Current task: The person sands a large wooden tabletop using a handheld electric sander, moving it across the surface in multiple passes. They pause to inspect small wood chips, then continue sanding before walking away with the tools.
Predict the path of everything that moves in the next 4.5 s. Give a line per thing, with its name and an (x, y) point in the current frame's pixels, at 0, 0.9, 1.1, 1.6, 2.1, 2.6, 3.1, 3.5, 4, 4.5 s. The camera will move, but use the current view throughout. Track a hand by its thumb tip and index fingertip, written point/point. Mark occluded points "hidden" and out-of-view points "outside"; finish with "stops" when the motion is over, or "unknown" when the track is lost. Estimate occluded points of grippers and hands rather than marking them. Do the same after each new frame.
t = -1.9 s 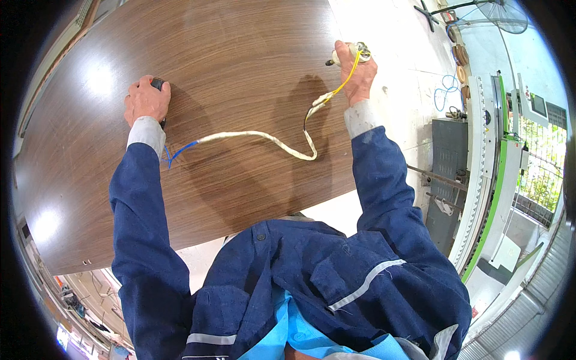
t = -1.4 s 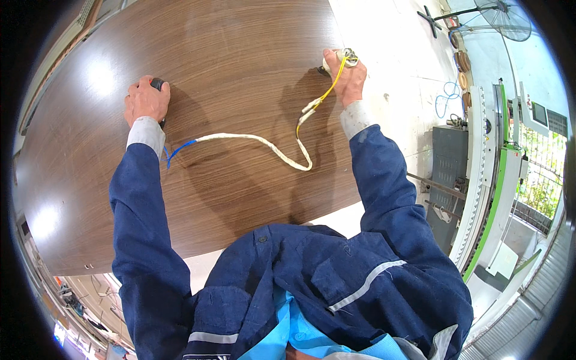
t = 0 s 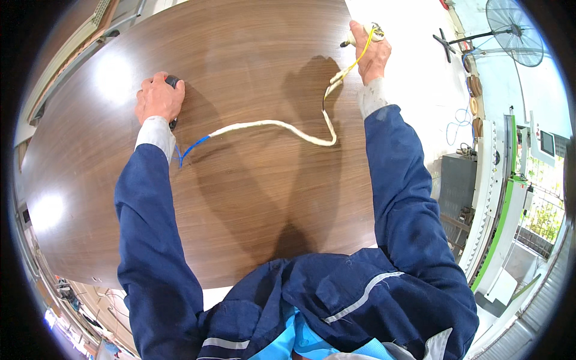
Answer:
small cream rotary sander with taped cable: (365, 35) (349, 10) outside outside outside outside (383, 46) (315, 175) (274, 210) (270, 200)
black battery pack with red latch: (170, 89) (171, 65) (170, 61) (170, 47) (171, 46) (176, 41) (205, 134) (245, 213) (233, 221) (236, 219)
left hand: (179, 83)/(163, 77) (179, 60)/(165, 55) (179, 56)/(165, 51) (179, 41)/(165, 37) (180, 40)/(166, 34) (182, 37)/(169, 32) (225, 117)/(206, 106) (260, 214)/(225, 198) (254, 230)/(216, 228) (252, 230)/(210, 227)
right hand: (344, 28)/(350, 35) outside/(340, 6) outside outside outside outside (363, 46)/(362, 26) (300, 178)/(293, 167) (284, 209)/(266, 203) (277, 199)/(261, 191)

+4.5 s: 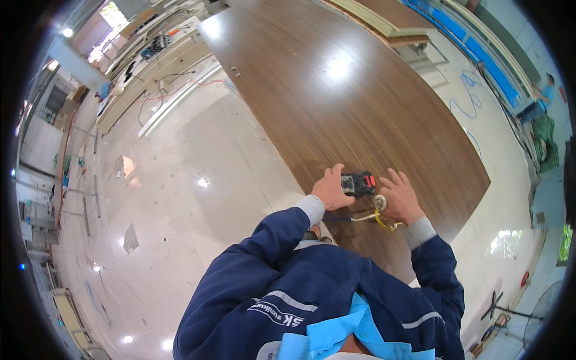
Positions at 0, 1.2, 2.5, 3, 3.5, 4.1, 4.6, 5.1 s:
small cream rotary sander with taped cable: (380, 202) (376, 158) (162, 106) (121, 133) (66, 208) (48, 232) (43, 253) (40, 259)
black battery pack with red latch: (356, 184) (217, 208) outside (192, 336) (180, 348) (107, 324) stops
left hand: (352, 198)/(340, 168) (217, 208)/(218, 207) outside (197, 344)/(192, 343) (179, 355)/(179, 351) (104, 323)/(107, 323) (131, 314)/(137, 317) (102, 320)/(105, 324)
right hand: (383, 206)/(384, 193) (391, 148)/(377, 140) (160, 91)/(155, 100) (117, 118)/(113, 127) (62, 200)/(62, 207) (45, 228)/(45, 231) (40, 249)/(40, 252) (37, 256)/(38, 258)

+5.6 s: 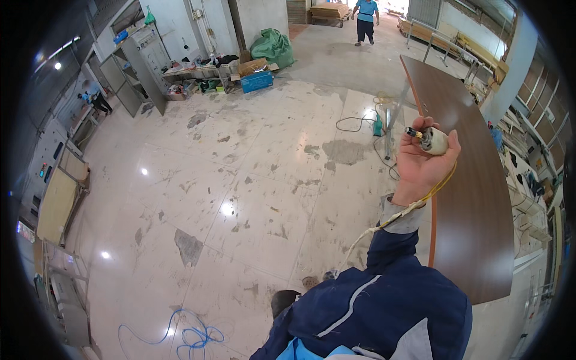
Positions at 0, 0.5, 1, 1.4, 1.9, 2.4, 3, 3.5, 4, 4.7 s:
small cream rotary sander with taped cable: (434, 141) (327, 37) (245, 28) (199, 26) (175, 30) (165, 24) (150, 30) (141, 34) (140, 38) (140, 39)
black battery pack with red latch: (256, 333) (220, 268) (172, 175) (156, 146) (146, 122) (147, 102) (149, 83) stops
left hand: (270, 330)/(263, 327) (225, 263)/(225, 264) (174, 169)/(169, 178) (176, 166)/(178, 174) (148, 119)/(144, 126) (153, 121)/(152, 128) (150, 81)/(148, 85) (148, 79)/(147, 82) stops
right hand: (456, 134)/(436, 126) (336, 31)/(326, 24) (245, 23)/(246, 22) (200, 23)/(198, 24) (175, 26)/(175, 27) (164, 22)/(164, 22) (149, 25)/(149, 27) (138, 32)/(140, 33) (138, 37)/(140, 37) (138, 38)/(140, 37)

